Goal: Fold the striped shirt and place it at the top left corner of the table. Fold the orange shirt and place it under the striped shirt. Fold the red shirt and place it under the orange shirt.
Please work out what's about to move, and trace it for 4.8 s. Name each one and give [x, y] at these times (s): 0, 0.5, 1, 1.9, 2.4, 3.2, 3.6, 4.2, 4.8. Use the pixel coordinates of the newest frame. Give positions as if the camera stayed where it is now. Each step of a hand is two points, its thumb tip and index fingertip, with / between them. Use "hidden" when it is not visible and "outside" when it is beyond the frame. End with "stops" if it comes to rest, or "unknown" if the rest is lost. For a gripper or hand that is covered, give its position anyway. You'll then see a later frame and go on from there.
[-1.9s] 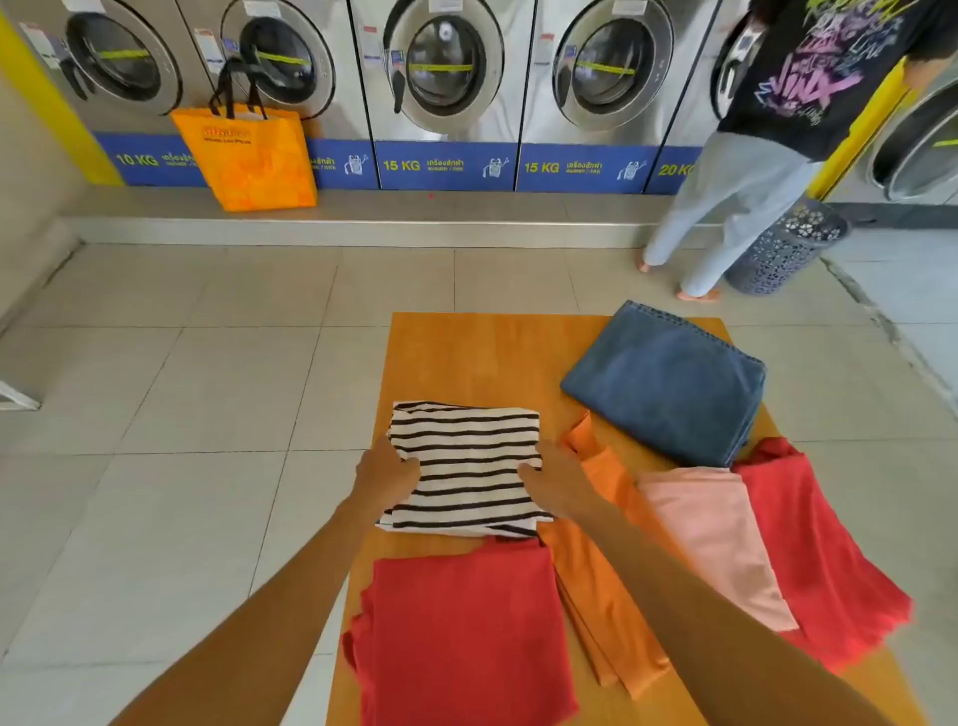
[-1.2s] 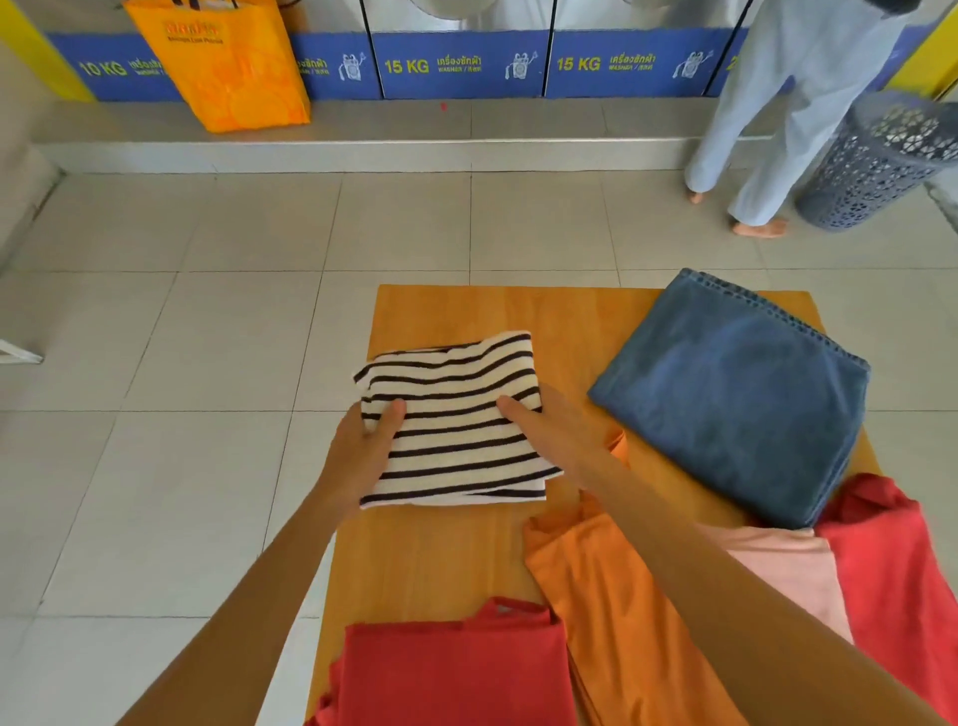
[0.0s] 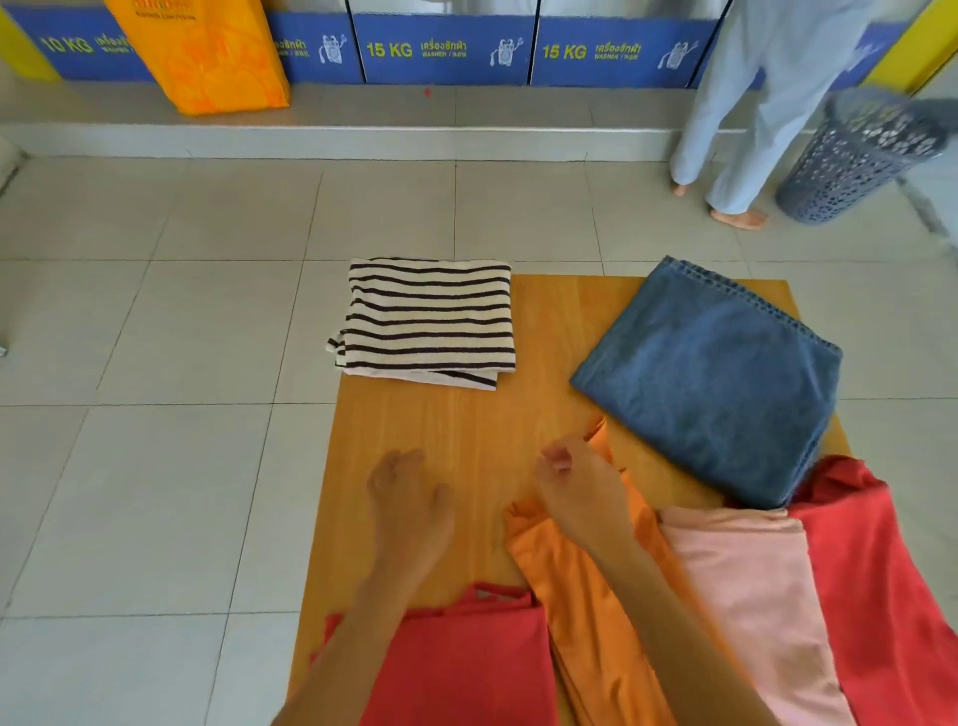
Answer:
orange shirt: [587, 606] [587, 606] [597, 580] [429, 430] [421, 436] stops
plain red shirt: [457, 666] [457, 666] [457, 666] [457, 666] [457, 666] [450, 692] [448, 701] [422, 639] [422, 576]
left hand: [442, 484]/[420, 449] [608, 558]/[558, 499] [593, 552]/[571, 538] [373, 405]/[337, 408] [355, 466]/[315, 447] [383, 658]/[321, 618] [394, 711]/[314, 694] [377, 608]/[344, 561] [371, 533]/[327, 516]
right hand: [542, 462]/[542, 457] [706, 725]/[716, 720] [659, 659]/[654, 666] [498, 406]/[505, 421] [514, 432]/[519, 432] [511, 675]/[533, 670] [498, 693]/[514, 693] [488, 589]/[490, 572] [488, 548]/[496, 542]

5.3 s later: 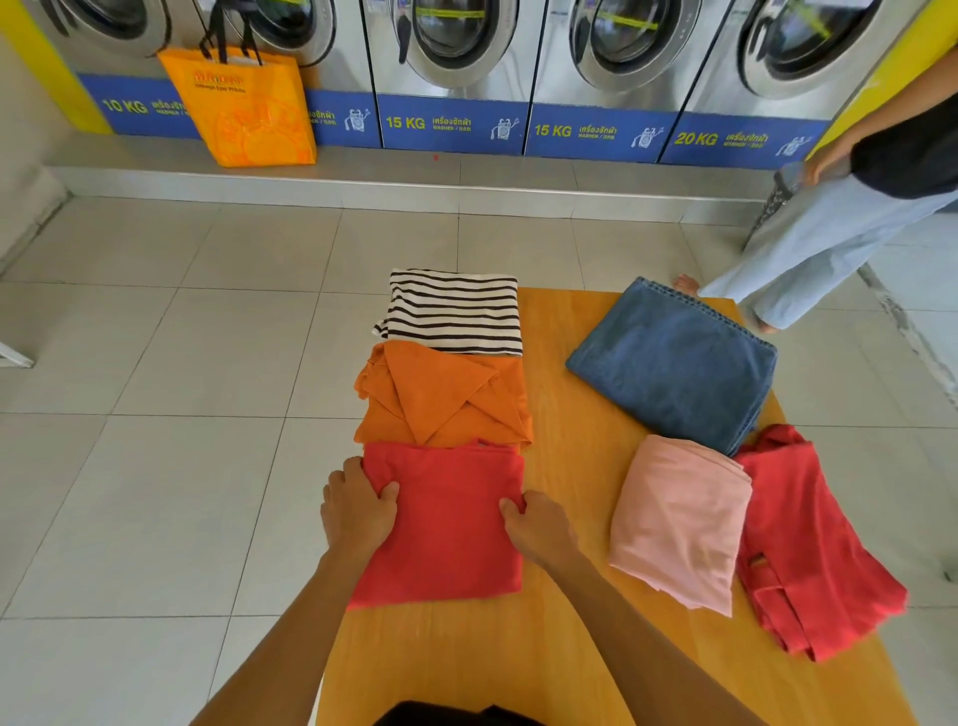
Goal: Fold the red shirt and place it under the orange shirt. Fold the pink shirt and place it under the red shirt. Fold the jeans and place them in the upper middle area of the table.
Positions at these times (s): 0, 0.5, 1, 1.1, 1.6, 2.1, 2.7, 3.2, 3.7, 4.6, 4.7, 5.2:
pink shirt: [680, 519] [680, 519] [680, 519] [680, 519] [670, 527] [646, 571] [635, 641] [456, 685] [427, 690] [433, 660] stops
left hand: [395, 482]/[361, 467] [456, 536]/[458, 507] [578, 545]/[586, 534] [602, 536]/[612, 523] [706, 464]/[709, 439] [711, 515]/[655, 492] [636, 576]/[584, 565] [416, 621]/[385, 630] [400, 650]/[361, 620] [479, 576]/[480, 546] [511, 554]/[516, 529] [606, 434]/[610, 422]
right hand: [504, 498]/[514, 518] [562, 557]/[550, 567] [673, 612]/[659, 609] [688, 606]/[672, 603] [718, 603]/[709, 608] [708, 598]/[711, 592] [680, 609]/[681, 605] [482, 677]/[492, 626] [463, 654]/[476, 621] [554, 610]/[547, 606] [571, 593]/[564, 589] [704, 483]/[702, 478]

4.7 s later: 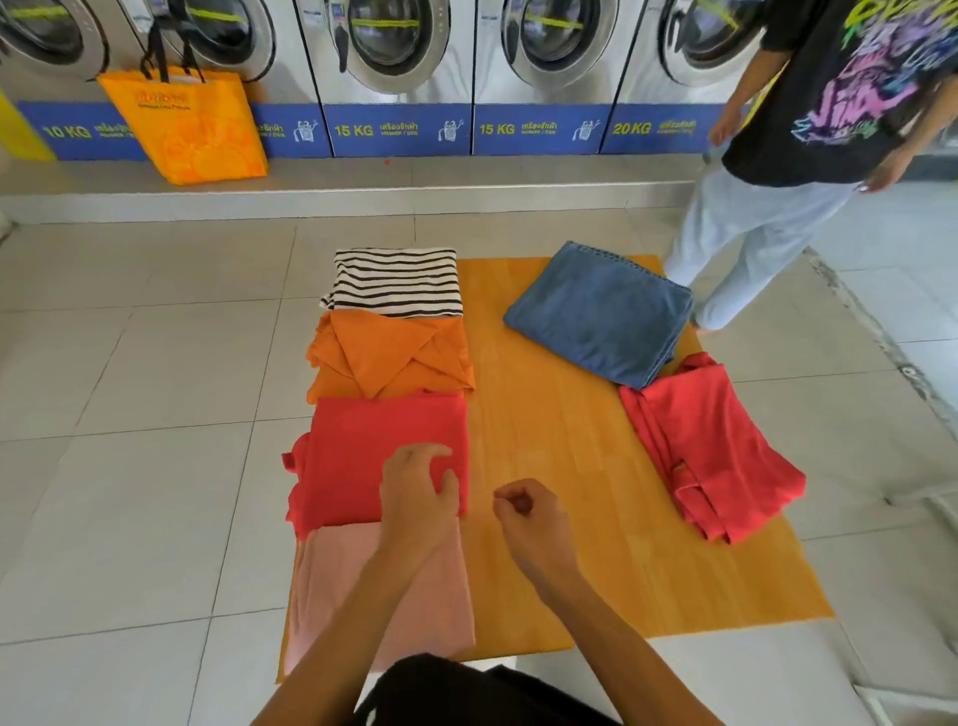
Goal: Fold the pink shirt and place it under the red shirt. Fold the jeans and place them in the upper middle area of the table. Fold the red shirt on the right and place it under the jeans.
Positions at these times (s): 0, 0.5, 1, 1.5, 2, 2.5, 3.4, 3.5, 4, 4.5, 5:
folded blue jeans: [602, 311] [602, 311] [608, 309] [599, 317] [528, 272] [522, 285] stops
left hand: [448, 472]/[451, 450] [532, 366]/[535, 356] [551, 293]/[538, 281] [571, 304]/[555, 305] [500, 271]/[479, 277] [488, 318]/[454, 296] [531, 384]/[510, 358] [522, 393]/[502, 370] [479, 448]/[474, 427] [577, 432]/[576, 420] [726, 376]/[693, 362]
right hand: [503, 500]/[497, 497] [619, 398]/[617, 394] [657, 332]/[668, 341] [642, 301]/[644, 323] [564, 243]/[566, 255] [581, 297]/[584, 289] [563, 363]/[562, 354] [551, 373]/[548, 364] [515, 452]/[509, 446] [661, 476]/[655, 468] [779, 493]/[785, 511]

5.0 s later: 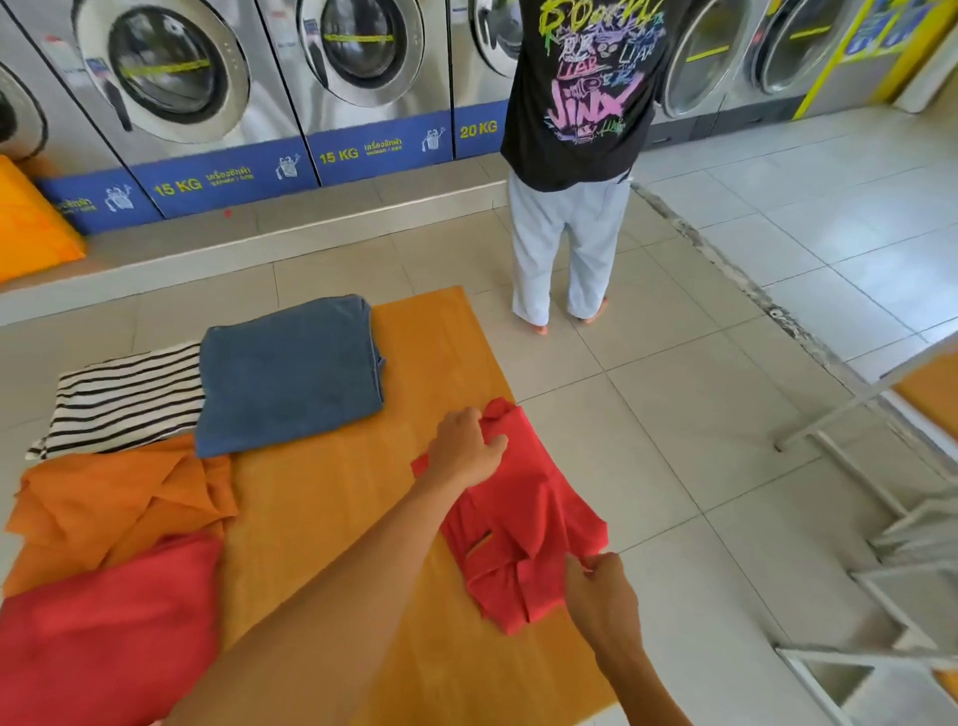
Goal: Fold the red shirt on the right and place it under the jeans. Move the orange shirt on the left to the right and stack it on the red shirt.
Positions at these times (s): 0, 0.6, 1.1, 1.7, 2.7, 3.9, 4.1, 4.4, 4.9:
orange shirt: [120, 509] [120, 509] [120, 509] [120, 509] [120, 509] [0, 418] [47, 370] [82, 389] [26, 395]
red shirt with striped trim: [512, 516] [471, 550] [356, 565] [304, 484] stops
left hand: [503, 434]/[478, 419] [446, 532]/[438, 526] [304, 541]/[297, 546] [252, 488]/[227, 491] [114, 479]/[112, 465] outside [22, 373]/[9, 373] [67, 414]/[59, 418] [28, 463]/[4, 456]
right hand: [571, 560]/[582, 578] [506, 517]/[515, 525] [393, 515]/[409, 504] [348, 444]/[368, 436] [148, 496]/[141, 480] [96, 389]/[102, 390] [140, 348]/[153, 355] [192, 376]/[213, 379] [191, 404]/[206, 399]

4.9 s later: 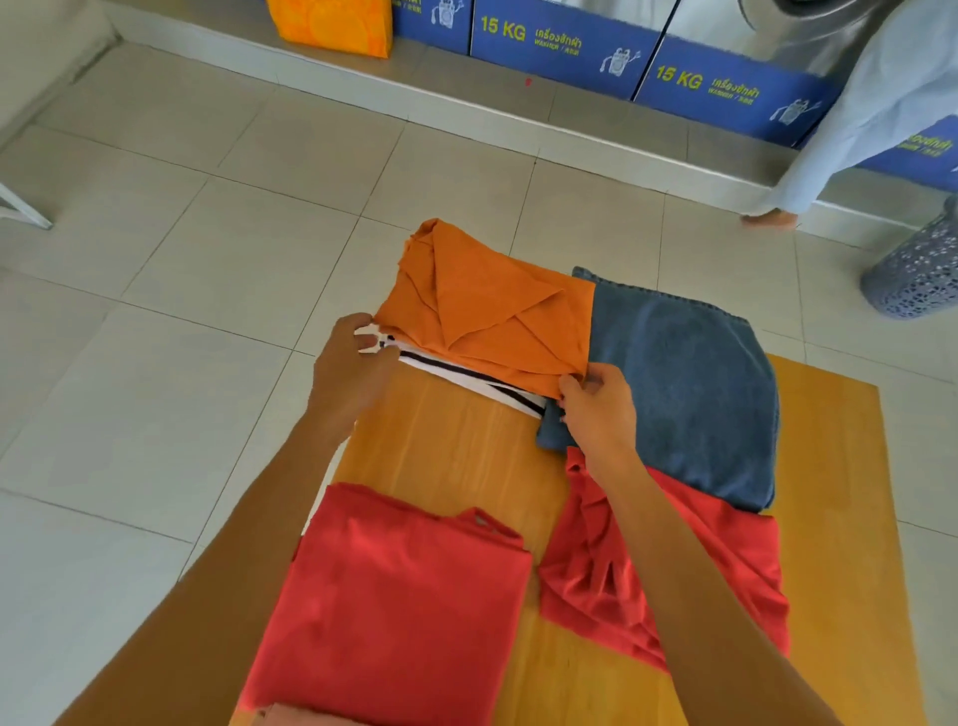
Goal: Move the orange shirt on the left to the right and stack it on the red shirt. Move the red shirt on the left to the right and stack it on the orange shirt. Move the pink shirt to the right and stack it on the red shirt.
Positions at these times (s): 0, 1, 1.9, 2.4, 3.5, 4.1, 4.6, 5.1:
orange shirt: [488, 310] [514, 390] stops
plain red shirt: [397, 611] [414, 629] [496, 310] [497, 308] [491, 309] [495, 353] stops
pink shirt: [307, 717] [307, 717] [307, 717] [307, 717] [307, 717] [307, 717] outside outside
left hand: [396, 343]/[372, 315] [391, 553]/[343, 523] [457, 257]/[430, 232] [443, 235]/[433, 222] [408, 363]/[385, 314] outside/[288, 695] outside outside
right hand: [564, 375]/[573, 372] [482, 582]/[531, 521] [580, 287]/[570, 268] [581, 289]/[571, 269] [543, 340]/[561, 315] outside outside outside

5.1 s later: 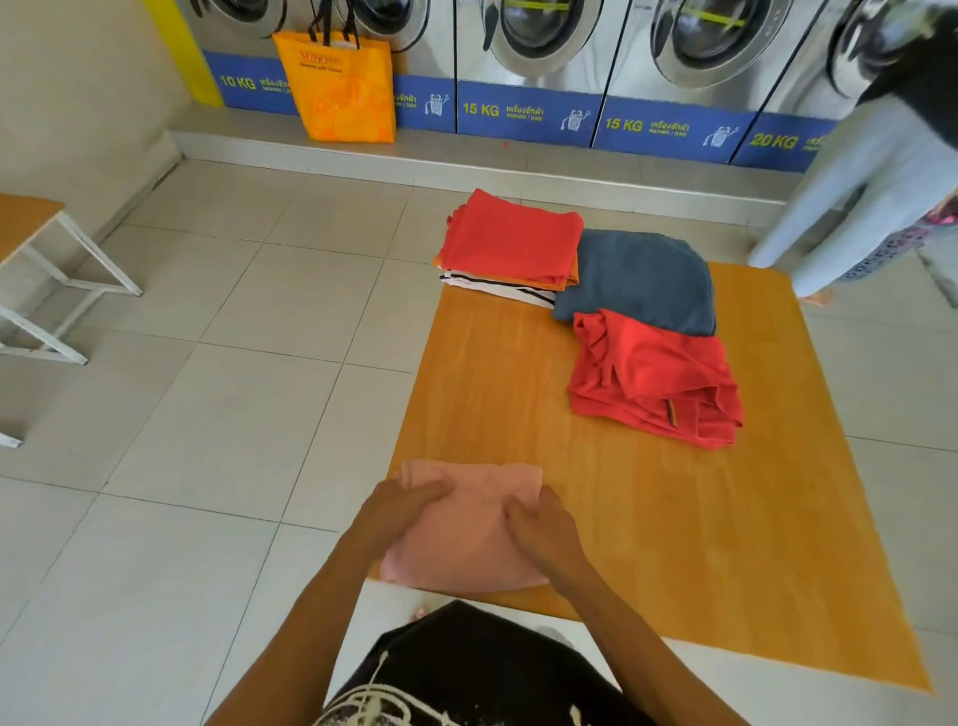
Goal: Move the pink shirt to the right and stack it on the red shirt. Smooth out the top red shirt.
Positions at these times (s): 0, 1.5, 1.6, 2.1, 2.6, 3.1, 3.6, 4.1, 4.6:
pink shirt: [464, 524] [519, 221] [522, 221] [530, 196] stops
red shirt with striped trim: [654, 377] [654, 377] [654, 377] [654, 377] [654, 377] [654, 377] [654, 377] [642, 381] [596, 274]
left hand: [452, 477]/[414, 487] [498, 201]/[477, 207] [497, 202]/[474, 205] [502, 194]/[499, 174] [504, 209]/[490, 192] [505, 211]/[490, 194] [558, 248]/[563, 232] [637, 328]/[599, 360] [559, 242]/[557, 250]
right hand: [513, 494]/[527, 487] [551, 220]/[559, 233] [556, 219]/[563, 230] [555, 207]/[557, 193] [552, 222]/[562, 205] [557, 219]/[568, 207] [615, 283]/[628, 272] [693, 361]/[697, 399] [644, 255]/[639, 274]

